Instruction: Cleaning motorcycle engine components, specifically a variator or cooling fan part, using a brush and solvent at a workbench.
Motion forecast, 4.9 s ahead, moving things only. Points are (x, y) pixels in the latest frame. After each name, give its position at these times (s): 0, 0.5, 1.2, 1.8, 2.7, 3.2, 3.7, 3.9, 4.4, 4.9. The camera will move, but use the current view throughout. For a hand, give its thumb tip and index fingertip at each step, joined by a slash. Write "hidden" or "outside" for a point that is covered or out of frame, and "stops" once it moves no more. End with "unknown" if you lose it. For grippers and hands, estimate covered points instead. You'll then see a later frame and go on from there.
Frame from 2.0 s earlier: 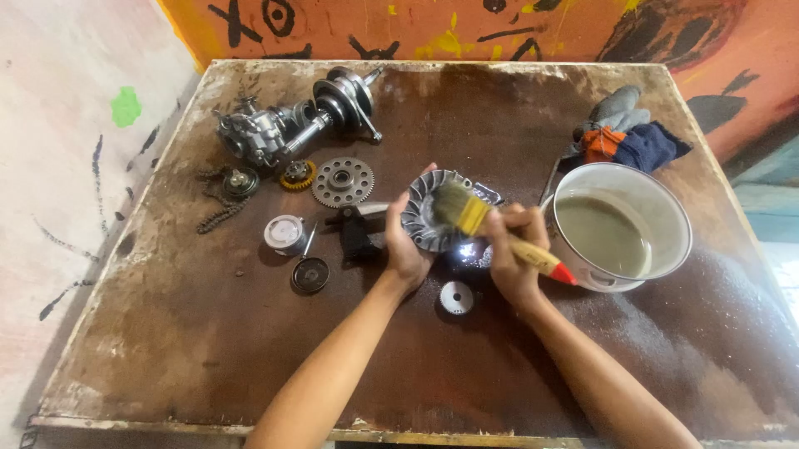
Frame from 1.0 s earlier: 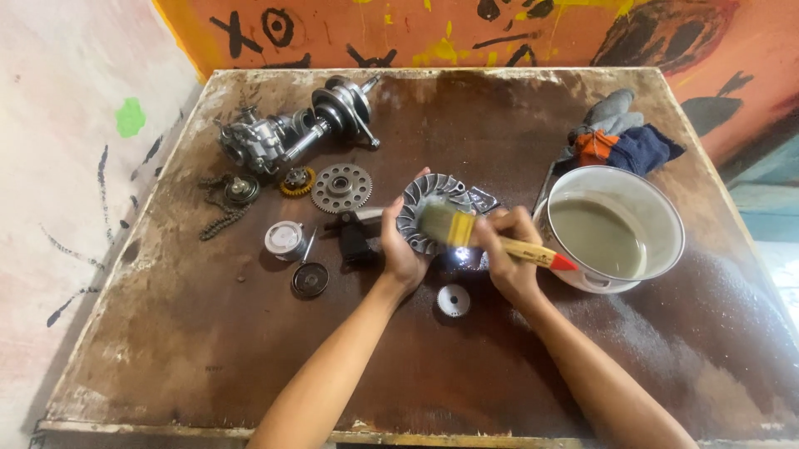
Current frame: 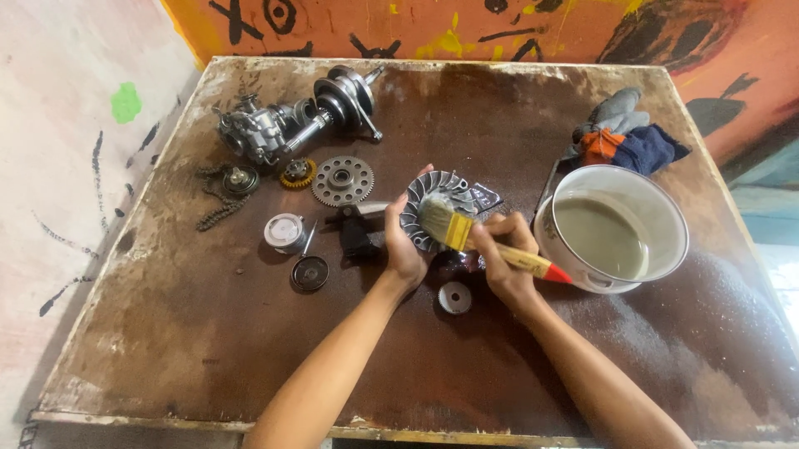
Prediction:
round finned metal variator plate: (438, 211) (433, 220) (431, 215) (432, 207) (435, 207) (438, 210) (433, 210) (425, 207) (414, 205) (419, 205)
paintbrush with red-tipped wooden handle: (493, 246) (502, 248) (496, 242) (490, 239) (485, 244) (479, 249) (475, 253) (490, 243) (497, 247) (501, 245)
left hand: (398, 196)/(432, 169) (394, 205)/(429, 177) (395, 200)/(427, 176) (399, 193)/(429, 169) (399, 185)/(429, 161) (402, 187)/(431, 164) (397, 191)/(426, 168) (388, 191)/(417, 162) (380, 194)/(405, 158) (381, 193)/(410, 160)
right hand: (482, 228)/(491, 236) (490, 231)/(504, 234) (482, 226)/(491, 229) (478, 218)/(490, 222) (467, 229)/(478, 235) (463, 232)/(475, 236) (455, 241)/(466, 246) (479, 221)/(489, 233) (487, 227)/(492, 237) (482, 226)/(493, 230)

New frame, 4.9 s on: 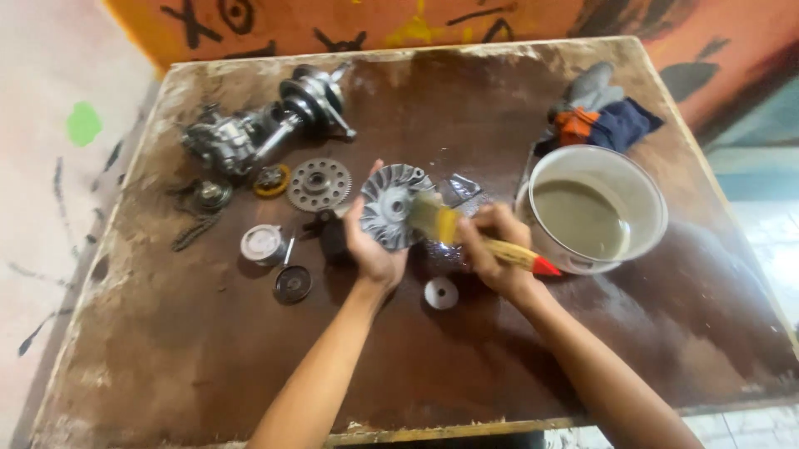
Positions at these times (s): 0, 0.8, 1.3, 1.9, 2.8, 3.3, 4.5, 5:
round finned metal variator plate: (397, 207) (405, 209) (410, 207) (416, 213) (409, 209) (418, 217) (409, 212) (409, 217)
paintbrush with red-tipped wooden handle: (483, 241) (631, 170) (486, 207) (467, 237) (480, 221) (480, 227) stops
left hand: (357, 198)/(384, 161) (364, 193)/(393, 163) (366, 191)/(395, 162) (375, 194)/(404, 169) (370, 189)/(400, 162) (383, 191)/(416, 170) (372, 192)/(395, 157) (350, 185)/(414, 163)
right hand: (463, 223)/(474, 226) (618, 148)/(630, 155) (458, 199)/(465, 209) (466, 209)/(470, 218) (469, 203)/(475, 211) (469, 211)/(476, 213) stops

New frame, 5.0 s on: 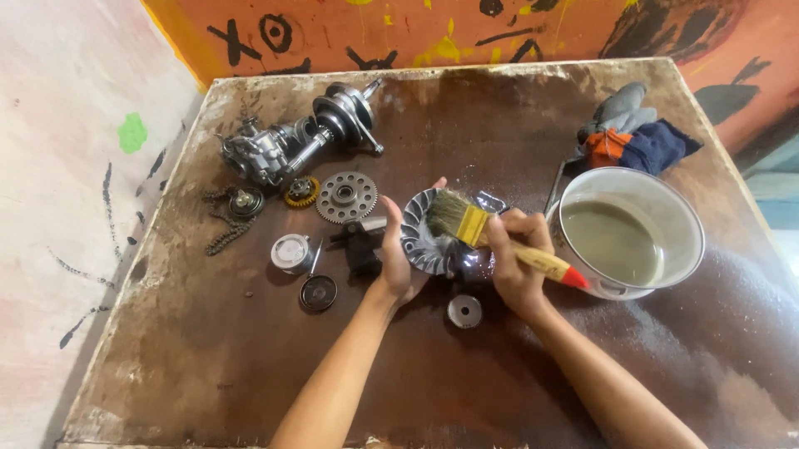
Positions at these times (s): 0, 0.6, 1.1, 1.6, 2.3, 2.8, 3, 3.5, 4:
paintbrush with red-tipped wooden handle: (507, 246) (493, 259) (489, 263) (511, 246) (483, 270) (493, 266) (501, 250) (503, 251) (490, 262)
left hand: (379, 198)/(442, 179) (379, 205)/(433, 182) (379, 200)/(440, 189) (389, 204)/(450, 198) (383, 199)/(439, 191) (405, 204)/(442, 183) (390, 202)/(443, 187) (387, 206)/(444, 181) (392, 205)/(445, 188)
right hand: (492, 228)/(499, 237) (487, 233)/(498, 237) (481, 235)/(489, 241) (501, 232)/(511, 238) (471, 248)/(484, 252) (490, 240)/(502, 246) (505, 226)/(515, 232) (501, 228)/(514, 233) (488, 242)/(502, 248)

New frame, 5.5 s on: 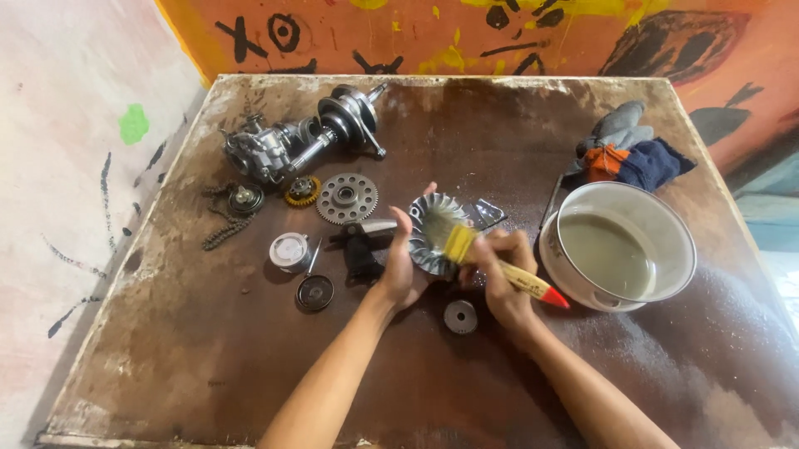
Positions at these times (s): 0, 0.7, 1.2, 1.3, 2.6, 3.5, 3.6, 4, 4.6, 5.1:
paintbrush with red-tipped wooden handle: (494, 263) (499, 260) (504, 259) (485, 281) (491, 270) (491, 278) (501, 264) (498, 275) (496, 266) (520, 259)
left hand: (386, 212)/(426, 184) (414, 208)/(443, 188) (405, 206)/(456, 200) (391, 205)/(451, 200) (396, 206)/(444, 197) (398, 206)/(447, 196) (407, 211)/(447, 221) (395, 209)/(448, 198) (405, 215)/(449, 224) (401, 205)/(455, 211)
right hand: (491, 240)/(502, 242) (497, 235)/(504, 244) (495, 234)/(502, 238) (463, 257)/(480, 256) (479, 234)/(479, 228) (457, 251)/(459, 247) (484, 237)/(482, 231) (458, 256)/(458, 248) (470, 240)/(470, 233) (496, 231)/(491, 229)

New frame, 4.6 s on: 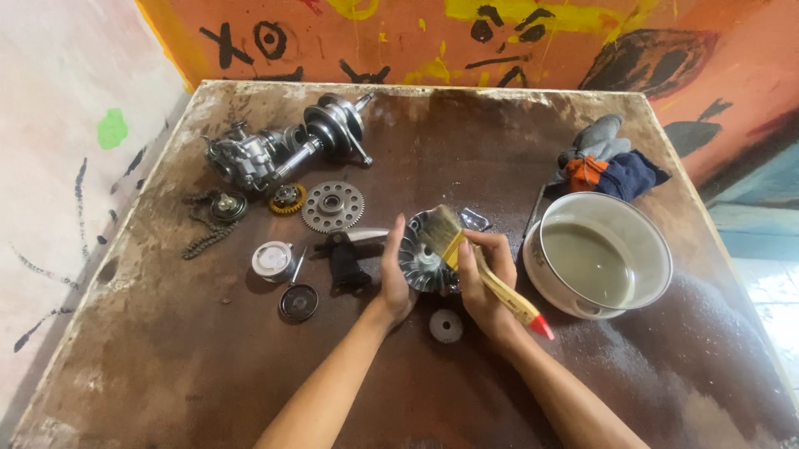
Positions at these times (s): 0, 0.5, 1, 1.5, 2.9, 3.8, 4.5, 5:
paintbrush with red-tipped wooden handle: (484, 274) (508, 267) (508, 274) (490, 285) (508, 269) (483, 278) (497, 277) (570, 269)
left hand: (393, 223)/(437, 232) (390, 213)/(443, 219) (393, 238)/(443, 245) (384, 215)/(443, 216) (401, 219)/(450, 249) (385, 221)/(434, 210) (391, 223)/(432, 202) (403, 214)/(436, 201)
right hand: (459, 249)/(459, 241) (484, 239)/(480, 237) (471, 249)/(466, 245) (454, 260)/(451, 257) (488, 245)/(481, 245) (463, 249)/(462, 244) (481, 243)/(478, 236) (524, 251)/(535, 232)

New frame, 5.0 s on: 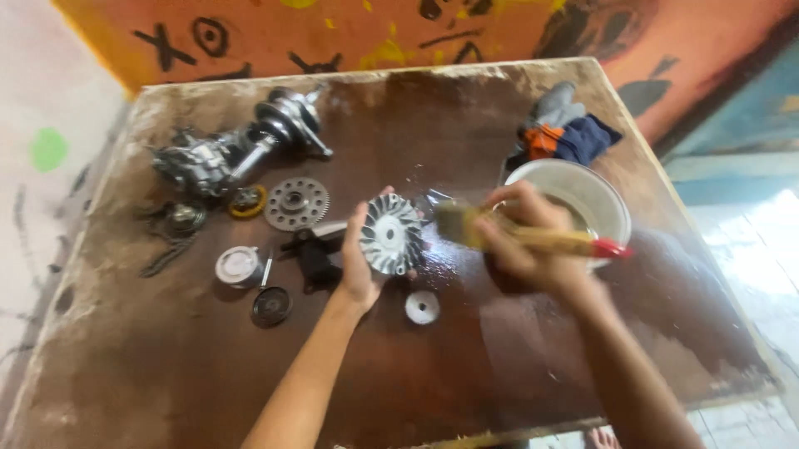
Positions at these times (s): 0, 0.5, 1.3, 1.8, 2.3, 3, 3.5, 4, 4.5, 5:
paintbrush with red-tipped wooden handle: (529, 237) (610, 172) (462, 239) (458, 255) (454, 267) (449, 265) (455, 256) (469, 254) (460, 263) (464, 251)
left hand: (360, 203)/(395, 186) (345, 205)/(383, 184) (355, 208)/(393, 190) (354, 211)/(393, 193) (346, 209)/(389, 187) (355, 214)/(398, 194) (354, 214)/(396, 193) (355, 216)/(398, 193) (356, 222)/(398, 218) (350, 220)/(392, 206)
right hand: (484, 225)/(493, 205) (562, 176)/(564, 180) (418, 234)/(417, 232) (414, 249)/(417, 243) (417, 253)/(417, 244) (434, 233)/(435, 227) (440, 224)/(440, 219) (453, 226)/(453, 218) (440, 235)/(443, 228) (445, 226)/(446, 221)

